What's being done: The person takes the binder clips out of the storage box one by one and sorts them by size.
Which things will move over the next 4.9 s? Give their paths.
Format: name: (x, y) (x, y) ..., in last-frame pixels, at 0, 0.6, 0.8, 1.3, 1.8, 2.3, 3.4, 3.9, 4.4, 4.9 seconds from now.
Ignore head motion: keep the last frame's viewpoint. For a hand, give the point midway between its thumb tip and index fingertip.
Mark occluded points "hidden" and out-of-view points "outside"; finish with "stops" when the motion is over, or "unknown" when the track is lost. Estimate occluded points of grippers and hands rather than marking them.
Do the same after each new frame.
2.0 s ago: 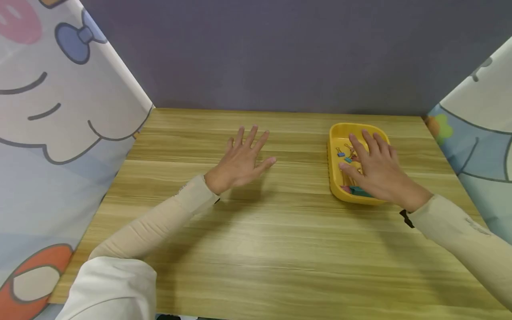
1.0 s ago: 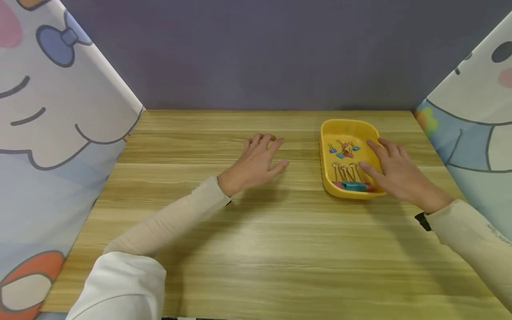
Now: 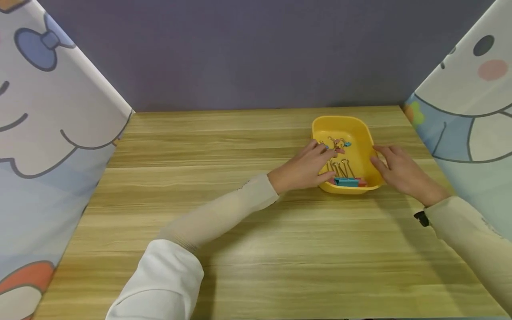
large blue binder clip: (347, 182) (347, 182) (347, 182) (352, 183) (349, 179) (342, 162) (284, 137) (277, 145) stops
left hand: (339, 166) (348, 169) (348, 172) (350, 183) (348, 179) (342, 161) (281, 136) (275, 142) stops

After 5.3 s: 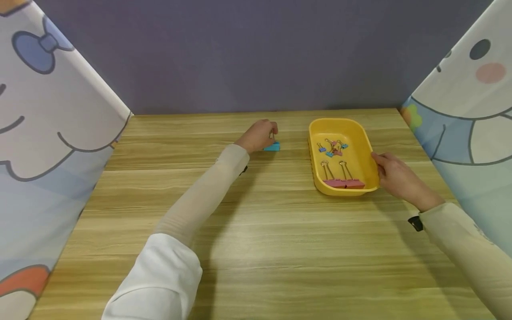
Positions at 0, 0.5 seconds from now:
left hand: (277, 136) (293, 137)

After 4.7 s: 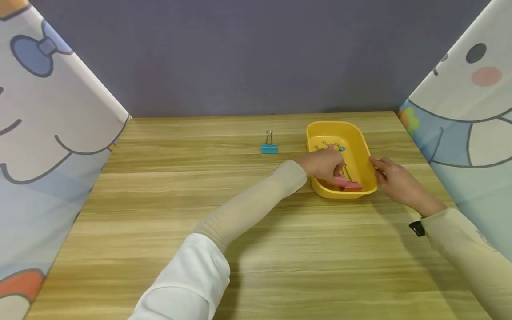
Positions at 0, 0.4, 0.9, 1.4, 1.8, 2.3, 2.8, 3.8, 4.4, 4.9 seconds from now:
large pink binder clip: (338, 180) (326, 161) (286, 146) (257, 145) (250, 146) (255, 149) (257, 150) hidden (257, 150) (257, 150)
left hand: (341, 182) (323, 160) (283, 147) (255, 146) (247, 146) (254, 149) (255, 146) (302, 145) (342, 172) (355, 184)

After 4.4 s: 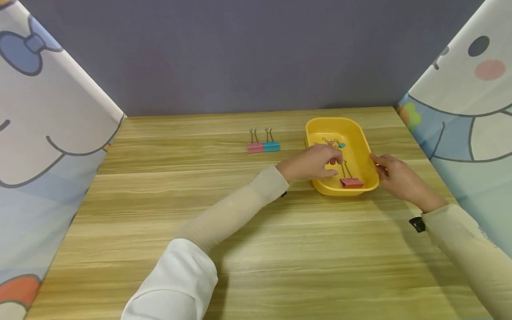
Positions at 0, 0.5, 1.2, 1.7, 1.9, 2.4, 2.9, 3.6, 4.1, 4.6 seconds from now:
large pink binder clip: (352, 182) (353, 183) (355, 184) (354, 184) (352, 181) (338, 163) (302, 147) (240, 143) (237, 149) (236, 149)
left hand: (342, 170) (356, 182) (353, 185) (354, 185) (355, 182) (336, 162) (303, 147) (239, 144) (232, 149) (232, 151)

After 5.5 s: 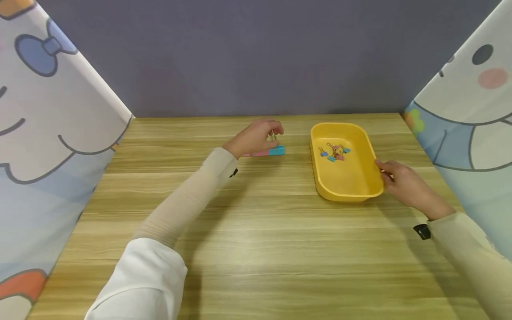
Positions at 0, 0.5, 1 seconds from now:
left hand: (282, 139) (317, 145) (347, 156)

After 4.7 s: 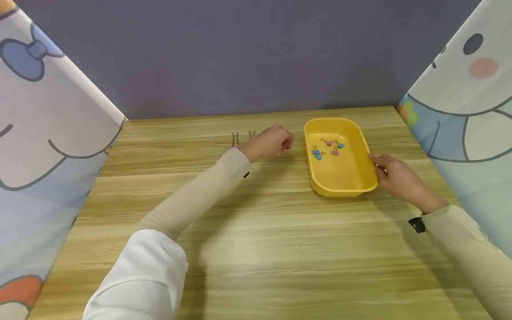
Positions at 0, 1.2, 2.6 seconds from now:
small pink binder clip: (286, 148) (278, 163) hidden
left hand: (290, 149) (285, 150) (326, 155)

